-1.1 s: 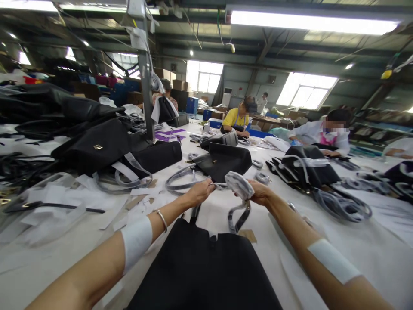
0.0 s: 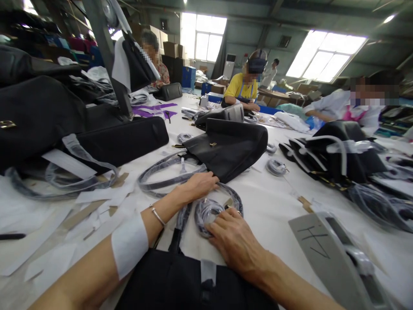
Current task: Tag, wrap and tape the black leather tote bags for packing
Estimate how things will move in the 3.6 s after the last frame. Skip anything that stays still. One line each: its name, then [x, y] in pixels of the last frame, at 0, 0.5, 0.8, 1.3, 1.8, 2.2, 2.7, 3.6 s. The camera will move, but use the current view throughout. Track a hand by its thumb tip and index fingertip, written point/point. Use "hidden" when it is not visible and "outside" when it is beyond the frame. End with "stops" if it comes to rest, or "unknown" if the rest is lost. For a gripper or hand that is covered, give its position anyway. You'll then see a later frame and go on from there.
black leather tote bag: [197, 288] [199, 286] [200, 285] [199, 290] [197, 299] [200, 303] [198, 303] [194, 298]
coiled plastic-wrapped shoulder strap: [210, 216] [212, 207] [214, 203] [214, 208] [212, 213] [216, 210] [218, 210] [215, 208]
left hand: [216, 187]/[215, 184] [215, 185]/[214, 191] [215, 186]/[215, 188] [213, 195]/[213, 196] [212, 198]/[212, 197] [213, 198]/[212, 198] [213, 196]/[214, 196] [215, 195]/[216, 195]
right hand: [211, 234]/[211, 236] [211, 220]/[209, 219] [212, 216]/[211, 217] [223, 198]/[222, 195] [218, 201]/[217, 198] [233, 201]/[233, 202] [230, 193]/[234, 196] [222, 211]/[224, 211]

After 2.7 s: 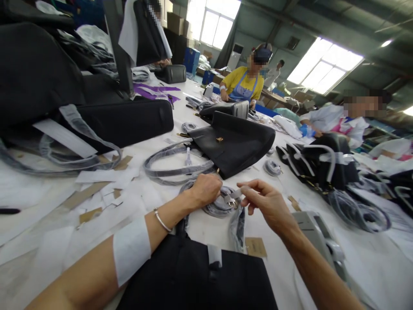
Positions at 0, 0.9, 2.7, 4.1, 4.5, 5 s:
black leather tote bag: [200, 280] [197, 276] [252, 271] [251, 266] [247, 263] [244, 258]
left hand: [218, 188]/[217, 188] [221, 188]/[220, 187] [230, 191]/[230, 193] unknown
right hand: [241, 188]/[242, 191] [230, 203]/[231, 203] [223, 186]/[223, 186] [221, 192]/[223, 189] [221, 193]/[222, 189] [224, 194]/[223, 194]

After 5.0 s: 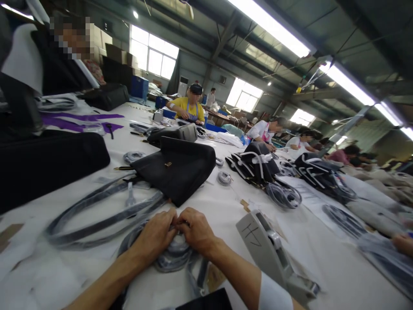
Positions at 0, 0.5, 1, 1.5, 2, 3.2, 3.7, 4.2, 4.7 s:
black leather tote bag: [206, 302] outside outside outside outside outside outside outside outside
coiled plastic-wrapped shoulder strap: [174, 250] [167, 256] [172, 253] [175, 253] [175, 258] [176, 258] [176, 259] [175, 255] [173, 256]
left hand: [173, 228]/[173, 226] [170, 219]/[167, 229] [174, 228]/[174, 225] [182, 233]/[178, 228] [179, 242]/[178, 234] [178, 238]/[176, 232] [177, 238]/[176, 232] [178, 237]/[178, 231] [180, 234]/[178, 228]
right hand: [178, 227]/[177, 228] [175, 232]/[173, 239] [180, 229]/[173, 238] [185, 231]/[185, 229] [188, 246]/[186, 230] unknown

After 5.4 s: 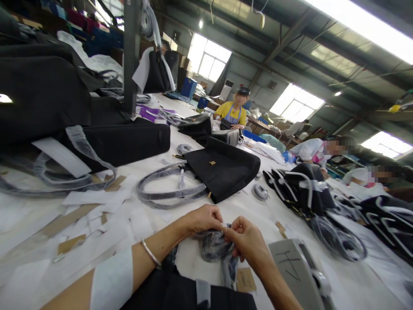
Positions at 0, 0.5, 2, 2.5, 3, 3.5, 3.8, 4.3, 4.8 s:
black leather tote bag: [184, 294] [163, 278] outside stops
coiled plastic-wrapped shoulder strap: [216, 244] [214, 243] [211, 220] [220, 238] stops
left hand: [223, 229]/[220, 224] [221, 227]/[221, 213] [208, 216]/[216, 202] [193, 208]/[193, 203] unknown
right hand: [223, 227]/[232, 233] [224, 229]/[218, 220] [206, 229]/[211, 207] outside unknown

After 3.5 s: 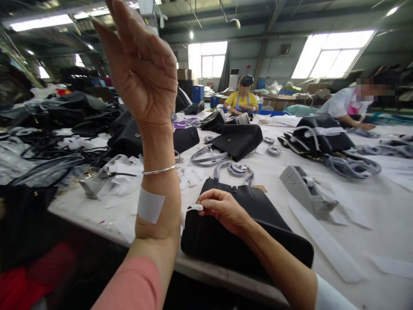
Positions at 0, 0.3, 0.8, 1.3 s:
white wrapping paper strip: [193, 209] [178, 209] [176, 173] [188, 175]
left hand: [96, 28]/outside [77, 45]/outside [140, 120]/[155, 115] [182, 187]/[180, 179]
right hand: [202, 205]/[201, 201] [173, 228]/[172, 210] [189, 174]/[191, 174] [200, 177]/[199, 170]

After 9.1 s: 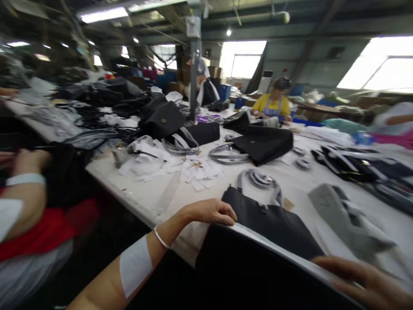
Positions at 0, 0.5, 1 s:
black leather tote bag: [265, 258] [239, 224] [280, 279]
left hand: [239, 228]/[240, 227] [223, 232]/[224, 229] [212, 227]/[219, 231]

